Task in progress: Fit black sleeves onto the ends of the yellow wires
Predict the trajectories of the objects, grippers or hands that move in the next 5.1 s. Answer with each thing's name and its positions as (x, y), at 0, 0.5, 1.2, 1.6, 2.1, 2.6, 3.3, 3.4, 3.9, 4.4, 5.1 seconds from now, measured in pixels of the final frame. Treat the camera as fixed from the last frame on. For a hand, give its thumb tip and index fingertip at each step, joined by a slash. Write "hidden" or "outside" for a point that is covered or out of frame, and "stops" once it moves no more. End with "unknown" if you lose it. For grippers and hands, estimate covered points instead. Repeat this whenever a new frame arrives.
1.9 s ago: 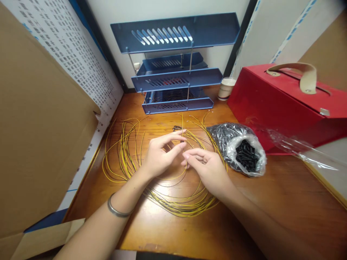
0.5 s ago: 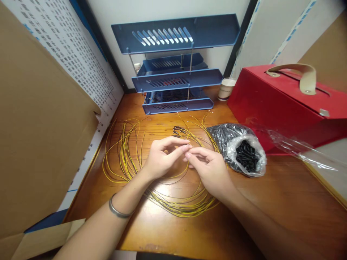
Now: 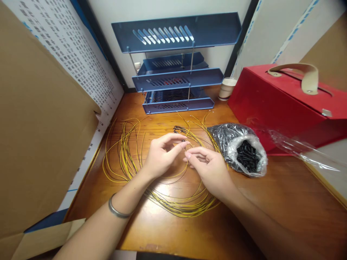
single yellow wire: (182, 173) (180, 172) (181, 172) (183, 170) (183, 168) (183, 169) (200, 183) stops
left hand: (188, 144)/(187, 141) (187, 143)/(186, 140) (187, 145)/(186, 141) (189, 147)/(188, 142) (189, 147)/(188, 142) (188, 148)/(188, 141) (193, 159)/(186, 158) (193, 159)/(186, 158) (192, 159)/(190, 155) (193, 159)/(195, 158) (193, 162)/(192, 161)
right hand: (185, 153)/(184, 155) (184, 154)/(184, 156) (186, 154)/(184, 156) (187, 155)/(184, 157) (188, 153)/(186, 154) (187, 153)/(184, 154) (192, 149)/(192, 155) (193, 148)/(194, 155) (191, 148)/(192, 155) (193, 147)/(194, 155) (197, 144)/(198, 151)

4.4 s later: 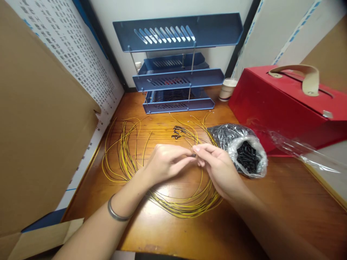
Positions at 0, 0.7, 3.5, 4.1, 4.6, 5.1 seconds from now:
single yellow wire: (200, 183) (200, 184) (199, 186) (199, 187) (199, 191) (196, 191)
small black sleeve: (194, 155) (194, 158) (193, 159) (194, 162) (193, 160) (197, 141)
left hand: (194, 160)/(195, 158) (193, 162)/(192, 161) (193, 164)/(189, 164) (194, 166)/(189, 167) (193, 165)/(190, 165) (147, 141)/(145, 142)

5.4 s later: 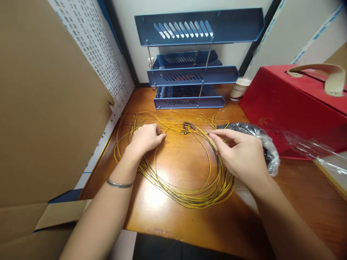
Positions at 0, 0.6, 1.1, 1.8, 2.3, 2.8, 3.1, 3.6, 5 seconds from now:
single yellow wire: (205, 184) (208, 178) (208, 180) (208, 184) (210, 174) (212, 171) (212, 172) (212, 172) (242, 126)
small black sleeve: (209, 134) (206, 140) (196, 142) (200, 139) (201, 143) (197, 142) (198, 144) (198, 142) hidden
left hand: (165, 135)/(159, 136) (161, 130)/(161, 125) (193, 145)/(195, 143) (207, 144)/(202, 142) (205, 147)/(203, 147) (201, 145)/(201, 145) (200, 146)/(202, 144) (199, 144)/(203, 139) (198, 144)/(199, 139)
right hand: (212, 136)/(209, 135) (207, 142)/(215, 140) (198, 145)/(204, 149) (190, 154)/(196, 171) (206, 138)/(202, 140) (209, 135)/(211, 143) (202, 142)/(203, 144) (202, 141)/(200, 143) (207, 140)/(206, 141)

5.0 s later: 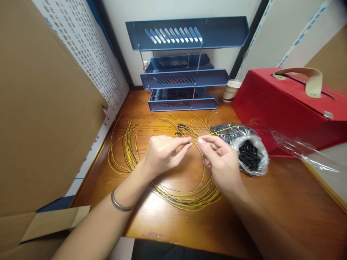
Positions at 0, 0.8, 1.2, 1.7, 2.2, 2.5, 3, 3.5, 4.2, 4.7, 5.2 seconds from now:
single yellow wire: (230, 128) (241, 132) (250, 139) (254, 151) (252, 151) (252, 149) (250, 148) (252, 148) (252, 155) stops
left hand: (190, 145)/(191, 141) (188, 145)/(190, 141) (187, 144)/(190, 140) (194, 145)/(191, 136) (193, 140)/(187, 134) (195, 141)/(192, 136) (195, 141)/(194, 137) (195, 141)/(195, 135) (197, 140)/(196, 136) (196, 139)/(195, 136) (195, 140)/(193, 141)

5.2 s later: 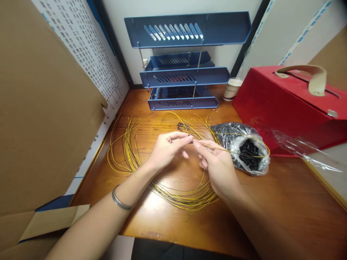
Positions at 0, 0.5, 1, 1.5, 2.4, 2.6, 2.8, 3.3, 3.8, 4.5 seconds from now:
right hand: (192, 142)/(194, 143) (192, 143)/(192, 143) (194, 142)/(193, 143) (194, 141)/(194, 142) (190, 145)/(191, 151) (192, 143)/(191, 147) (193, 144)/(193, 147) (193, 145)/(194, 150) (193, 144)/(195, 150) (192, 143)/(192, 145)

